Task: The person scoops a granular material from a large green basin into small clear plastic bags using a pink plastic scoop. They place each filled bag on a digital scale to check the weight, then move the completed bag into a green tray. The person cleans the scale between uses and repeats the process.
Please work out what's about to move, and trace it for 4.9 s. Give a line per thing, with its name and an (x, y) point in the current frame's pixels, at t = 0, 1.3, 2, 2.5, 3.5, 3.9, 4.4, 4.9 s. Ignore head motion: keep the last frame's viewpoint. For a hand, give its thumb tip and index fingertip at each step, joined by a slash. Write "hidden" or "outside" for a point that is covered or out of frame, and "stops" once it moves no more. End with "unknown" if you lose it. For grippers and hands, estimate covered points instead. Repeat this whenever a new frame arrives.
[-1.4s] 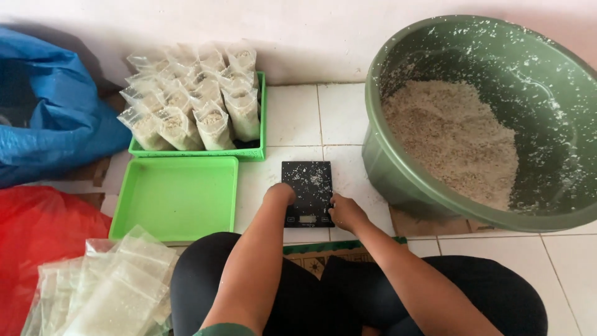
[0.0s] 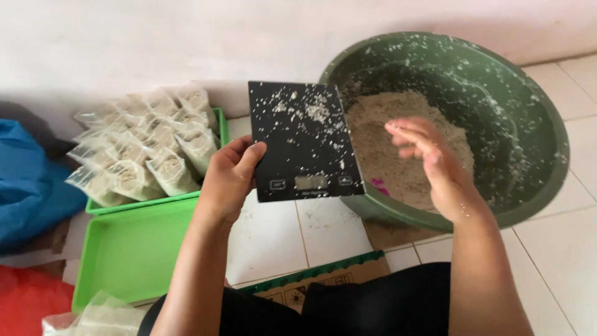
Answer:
black digital scale: (302, 140) (382, 171) (394, 191) (397, 186) (332, 123) (328, 121) (355, 130) (387, 159)
left hand: (266, 144)/(270, 140) (347, 150)/(351, 159) (371, 162)/(374, 169) (369, 162)/(370, 169) (314, 141)/(313, 137) (311, 141)/(308, 137) (329, 143)/(337, 133) (354, 160)/(368, 154)
right hand: (432, 152)/(389, 130) (423, 175)/(382, 148) (416, 166)/(380, 138) (411, 151)/(414, 128) (369, 194)/(356, 143) (361, 203)/(352, 147) (357, 214)/(349, 155) (367, 217)/(358, 166)

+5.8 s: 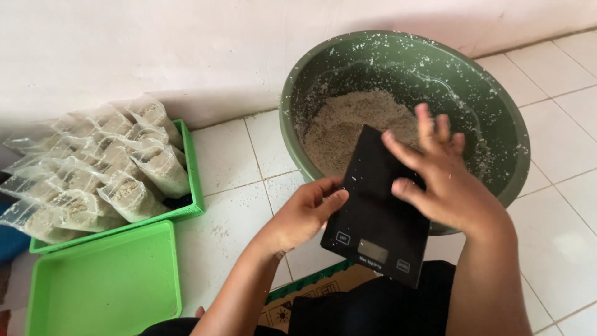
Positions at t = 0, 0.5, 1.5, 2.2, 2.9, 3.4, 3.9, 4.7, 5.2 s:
black digital scale: (381, 204) (364, 190) (329, 165) (330, 148) (254, 203) (262, 234) (263, 236) (258, 245) (258, 245)
left hand: (346, 192)/(363, 187) (331, 181)/(344, 183) (290, 162)/(303, 161) (287, 154)/(297, 142) (225, 221)/(227, 209) (245, 249)/(245, 250) (245, 253)/(242, 251) (242, 230)/(245, 225) outside
right hand: (390, 182)/(385, 134) (413, 149)/(420, 121) (383, 164)/(382, 135) (436, 129)/(433, 106) (295, 208)/(296, 196) (288, 232)/(289, 222) (289, 238)/(292, 229) (276, 251)/(276, 236) (279, 247)/(280, 221)

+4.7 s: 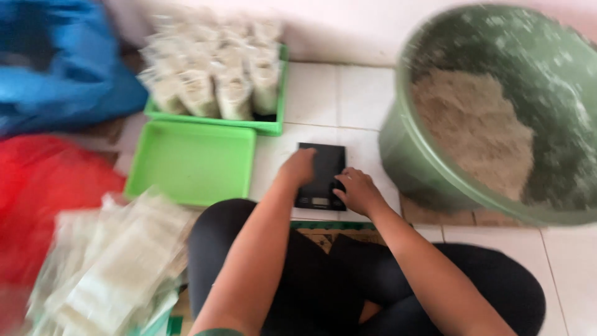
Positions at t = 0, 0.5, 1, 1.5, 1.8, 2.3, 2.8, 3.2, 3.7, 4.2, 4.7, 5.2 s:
clear plastic bag: (118, 273) (118, 273) (126, 271) (96, 211) (277, 49) (361, 126) (363, 131) (361, 129) (357, 131) (512, 52) (474, 74) (475, 64)
left hand: (313, 161)/(314, 158) (170, 208)/(161, 197) (180, 263)/(127, 225) (137, 219)/(19, 201) (319, 76)/outside (358, 158)/(370, 102) (358, 160)/(370, 108) (356, 158)/(365, 110) (363, 155)/(364, 103) (513, 87)/(511, 27) (473, 99)/(471, 59) (481, 86)/(467, 51)
right hand: (335, 190)/(337, 178) (338, 188)/(344, 168) (332, 194)/(336, 176) (328, 194)/(328, 174) (351, 162)/(354, 143) (390, 139)/(384, 127) (385, 143)/(383, 143) (383, 141)/(386, 141) (442, 134)/(440, 142) (445, 135)/(436, 150) (471, 153)/(475, 151) (415, 171)/(432, 181)

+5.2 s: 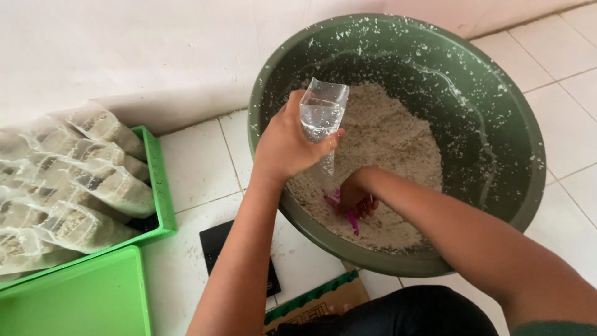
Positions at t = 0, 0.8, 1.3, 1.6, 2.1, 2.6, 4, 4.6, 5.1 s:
clear plastic bag: (322, 121) (333, 138) (331, 133) (328, 130) (329, 133) (346, 135) (328, 110) (318, 100) (318, 101)
pink plastic scoop: (342, 207) (393, 133) (346, 170) (342, 176) (357, 138) (384, 108) (377, 113) (348, 162) (326, 179)
left hand: (343, 140)/(313, 100) (348, 169)/(329, 118) (347, 160)/(325, 111) (345, 155)/(320, 109) (346, 158)/(324, 109) (354, 171)/(341, 122) (344, 132)/(312, 93) (338, 106)/(303, 83) (339, 105)/(301, 81)
right hand: (337, 214)/(358, 218) (413, 133)/(415, 138) (353, 176)/(359, 174) (349, 180)/(353, 180) (362, 139)/(374, 145) (403, 108)/(408, 119) (406, 121)/(408, 125) (369, 159)/(374, 160) (334, 173)/(348, 176)

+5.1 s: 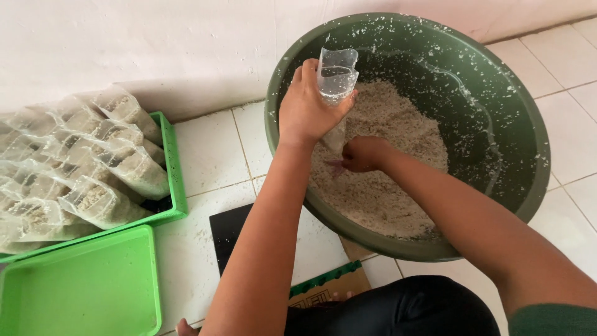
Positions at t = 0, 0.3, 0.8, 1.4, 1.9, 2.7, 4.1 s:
clear plastic bag: (336, 88) (336, 88) (336, 87) (362, 120) (358, 119) (351, 110) (345, 93)
pink plastic scoop: (337, 166) (336, 174) (345, 161) (393, 90) (383, 91) (392, 62) (332, 160)
left hand: (355, 92)/(320, 68) (354, 96)/(318, 65) (354, 94)/(321, 68) (366, 149)/(354, 104) (366, 145)/(341, 100) (364, 129)/(331, 83) (359, 106)/(329, 68)
right hand: (344, 163)/(357, 167) (332, 173)/(344, 173) (353, 152)/(366, 156) (422, 86)/(426, 102) (423, 84)/(426, 100) (427, 58)/(430, 69) (359, 160)/(352, 161)

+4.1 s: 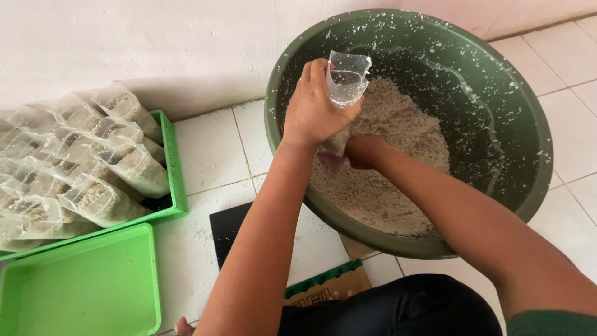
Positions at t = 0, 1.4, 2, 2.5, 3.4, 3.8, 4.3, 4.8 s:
clear plastic bag: (345, 91) (358, 115) (354, 113) (354, 110) (347, 102) (346, 101) (342, 95) (339, 91)
pink plastic scoop: (332, 159) (403, 73) (373, 91) (364, 93) (389, 49) (383, 130) (366, 171) (356, 168)
left hand: (359, 103)/(329, 65) (366, 143)/(344, 87) (370, 134)/(333, 99) (367, 130)/(331, 91) (361, 122)/(326, 73) (362, 115)/(327, 83) (358, 108)/(323, 76) (355, 101)/(320, 73)
right hand: (360, 158)/(353, 160) (432, 78)/(437, 88) (407, 90)/(422, 100) (402, 89)/(414, 106) (425, 47)/(431, 67) (410, 132)/(412, 132) (374, 170)/(381, 165) (357, 172)/(370, 165)

